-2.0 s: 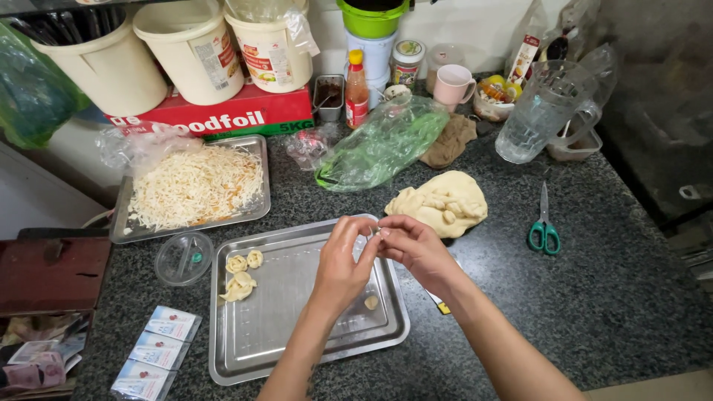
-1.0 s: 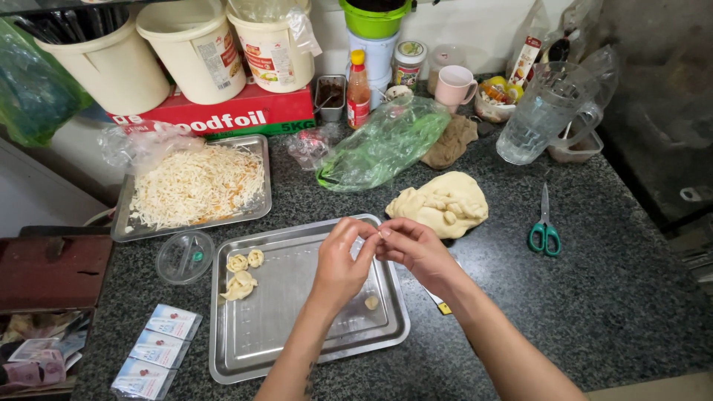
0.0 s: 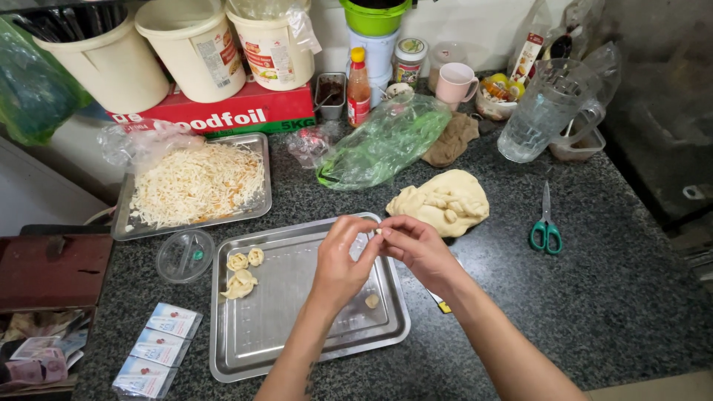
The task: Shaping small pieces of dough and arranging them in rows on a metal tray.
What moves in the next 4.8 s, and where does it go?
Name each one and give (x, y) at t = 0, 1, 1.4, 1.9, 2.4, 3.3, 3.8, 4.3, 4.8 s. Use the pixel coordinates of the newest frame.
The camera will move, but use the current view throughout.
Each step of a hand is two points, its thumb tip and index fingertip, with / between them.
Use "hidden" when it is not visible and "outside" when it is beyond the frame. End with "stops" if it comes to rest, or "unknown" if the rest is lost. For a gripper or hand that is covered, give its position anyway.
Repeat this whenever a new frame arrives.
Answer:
left hand: (381, 237)/(380, 230) (379, 235)/(378, 236) (379, 236)/(378, 235) (379, 236)/(379, 235) (377, 235)/(379, 236) (377, 236)/(379, 237) (375, 234)/(378, 234) (377, 237)/(377, 230) (365, 230)/(365, 227)

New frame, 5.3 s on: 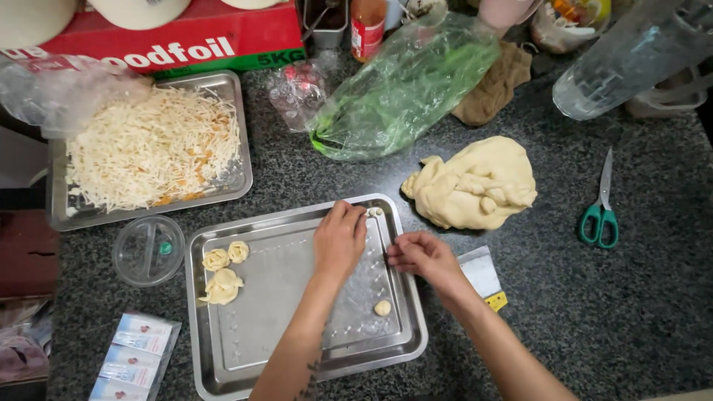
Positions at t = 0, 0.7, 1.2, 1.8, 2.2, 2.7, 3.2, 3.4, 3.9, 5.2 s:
tiny dough piece: hidden hidden (343, 268) (377, 278) (388, 289) (336, 278) (359, 285) (379, 284) (396, 298) (402, 303)
left hand: (364, 218)/(364, 214) (363, 218)/(363, 210) (335, 240)/(339, 232) (377, 296)/(381, 282) (390, 308)/(393, 299) (336, 292)/(342, 276) (354, 295)/(364, 286) (380, 311)/(386, 290) (398, 315)/(404, 310) (403, 325)/(408, 317)
right hand: (403, 241)/(398, 241) (401, 241)/(395, 240) (401, 245)/(396, 243) (387, 273)/(383, 267) (391, 284)/(388, 289) (390, 317)/(389, 311) (389, 305)/(385, 288) (386, 293)/(381, 281) (398, 300)/(393, 282) (408, 296)/(401, 280)

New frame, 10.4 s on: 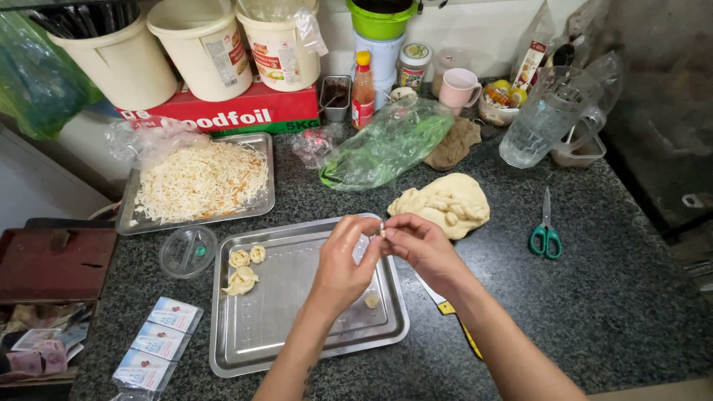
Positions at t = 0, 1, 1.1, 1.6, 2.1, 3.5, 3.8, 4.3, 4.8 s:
tiny dough piece: (382, 233) (383, 233) (384, 233) (385, 236) (385, 236) (383, 238) (381, 239) (344, 230) (353, 226)
left hand: (381, 236)/(385, 227) (385, 238)/(382, 234) (382, 237)/(383, 236) (382, 239)/(382, 238) (382, 239)/(383, 238) (381, 243)/(384, 239) (377, 242)/(380, 237) (344, 224)/(342, 225) (351, 222)/(351, 217)

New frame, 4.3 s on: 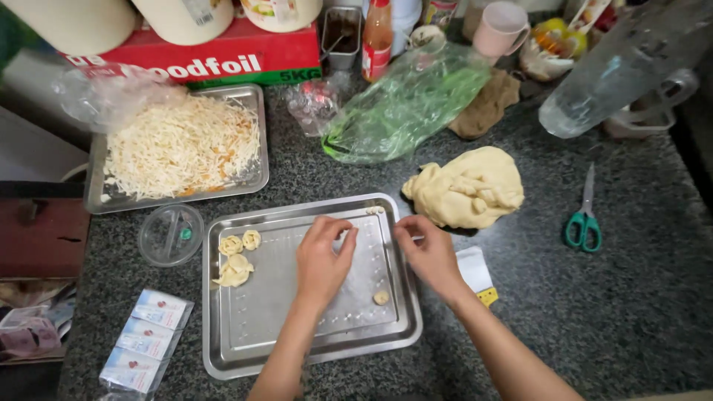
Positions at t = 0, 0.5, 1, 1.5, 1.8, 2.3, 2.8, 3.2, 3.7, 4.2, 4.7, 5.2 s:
tiny dough piece: (353, 228) (362, 211) (361, 210) (362, 210) (361, 211) (361, 211) (361, 211) hidden hidden hidden hidden hidden
tiny dough piece: hidden hidden hidden hidden hidden hidden (380, 259) (388, 257) (393, 265) (392, 266) (393, 265) (387, 261)
left hand: (354, 231)/(352, 231) (360, 212)/(361, 206) (358, 211)/(359, 205) (358, 211)/(360, 205) (351, 220)/(353, 214) (384, 303)/(382, 300) (377, 272)/(385, 266) (386, 272)/(393, 267) (394, 281)/(403, 272) (388, 274)/(396, 270) (395, 283)/(402, 274) (381, 272)/(392, 267)
right hand: (397, 232)/(399, 226) (397, 221)/(394, 208) (394, 219)/(393, 208) (394, 219)/(394, 208) (396, 221)/(395, 210) (412, 250)/(409, 244) (383, 263)/(381, 245) (386, 259)/(384, 235) (396, 259)/(391, 260) (396, 259)/(390, 257) (398, 261)/(393, 252) (404, 258)/(390, 248)

